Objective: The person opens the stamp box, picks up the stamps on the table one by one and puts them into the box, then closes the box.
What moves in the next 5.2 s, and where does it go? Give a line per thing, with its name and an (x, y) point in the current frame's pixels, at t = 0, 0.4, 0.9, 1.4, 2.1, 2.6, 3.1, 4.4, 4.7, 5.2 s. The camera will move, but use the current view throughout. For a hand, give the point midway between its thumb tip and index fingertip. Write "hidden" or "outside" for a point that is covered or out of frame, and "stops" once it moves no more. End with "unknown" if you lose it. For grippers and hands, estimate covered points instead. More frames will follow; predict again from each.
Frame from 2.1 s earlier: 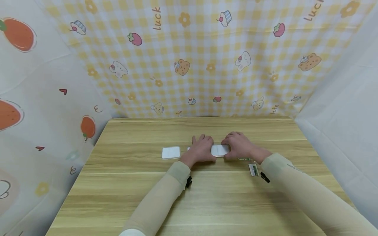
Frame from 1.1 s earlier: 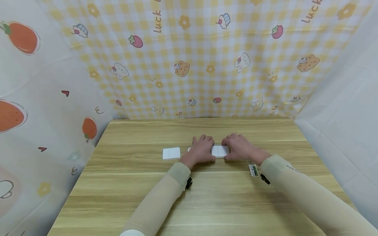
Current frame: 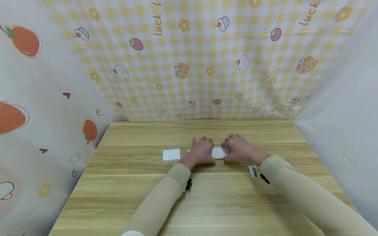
clear plastic box lid: (221, 152) (220, 152) (220, 152) (220, 151) (220, 149) (220, 138) stops
right hand: (221, 154) (222, 155) (222, 156) (222, 155) (222, 150) (220, 141) (218, 139) stops

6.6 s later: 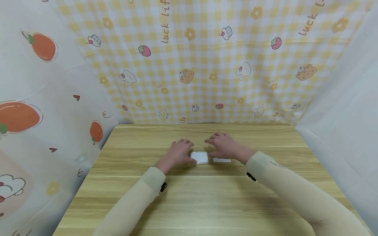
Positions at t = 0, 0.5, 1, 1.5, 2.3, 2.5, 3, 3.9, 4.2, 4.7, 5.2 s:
clear plastic box lid: (200, 157) (199, 157) (200, 157) (200, 157) (199, 156) (199, 155) (201, 147) (199, 138) (200, 141) stops
right hand: (205, 149) (200, 157) (199, 159) (200, 159) (200, 158) (201, 156) (204, 149) (199, 140) (200, 142) stops

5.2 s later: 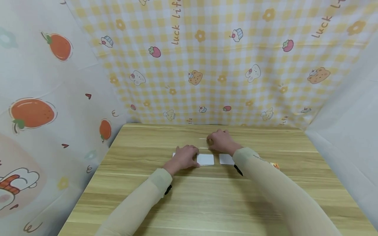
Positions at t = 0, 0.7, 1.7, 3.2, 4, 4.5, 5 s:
left hand: (198, 161) (198, 160) (185, 154) (174, 160) stops
right hand: (206, 145) (206, 145) (196, 147) (183, 161) stops

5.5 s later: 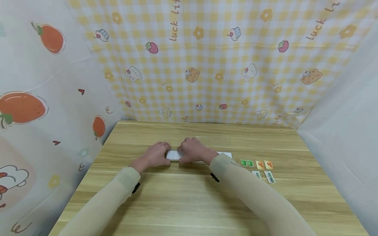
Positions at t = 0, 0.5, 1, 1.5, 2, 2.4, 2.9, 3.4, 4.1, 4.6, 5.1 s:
clear plastic box lid: (175, 155) (175, 156) (175, 154) (177, 152) (181, 143) stops
right hand: (178, 158) (176, 157) (176, 156) (178, 154) (181, 146) (180, 140) (178, 141) (178, 143) (181, 139) (190, 140) (210, 145)

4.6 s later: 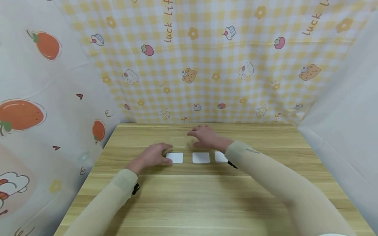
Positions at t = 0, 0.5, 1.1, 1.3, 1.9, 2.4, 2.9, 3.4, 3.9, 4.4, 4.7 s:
small green stamp: (244, 162) (244, 162) (244, 162) (244, 162) (244, 162) (245, 162) (245, 161) (244, 161) (242, 159) (241, 155) (237, 154)
left hand: (170, 155) (185, 151) (207, 153) (210, 153) (214, 155) (216, 157) unknown
right hand: (188, 140) (209, 145) (231, 152) (239, 155) (244, 162) (244, 164) (243, 163) (241, 163) (239, 160) (239, 154) (235, 153)

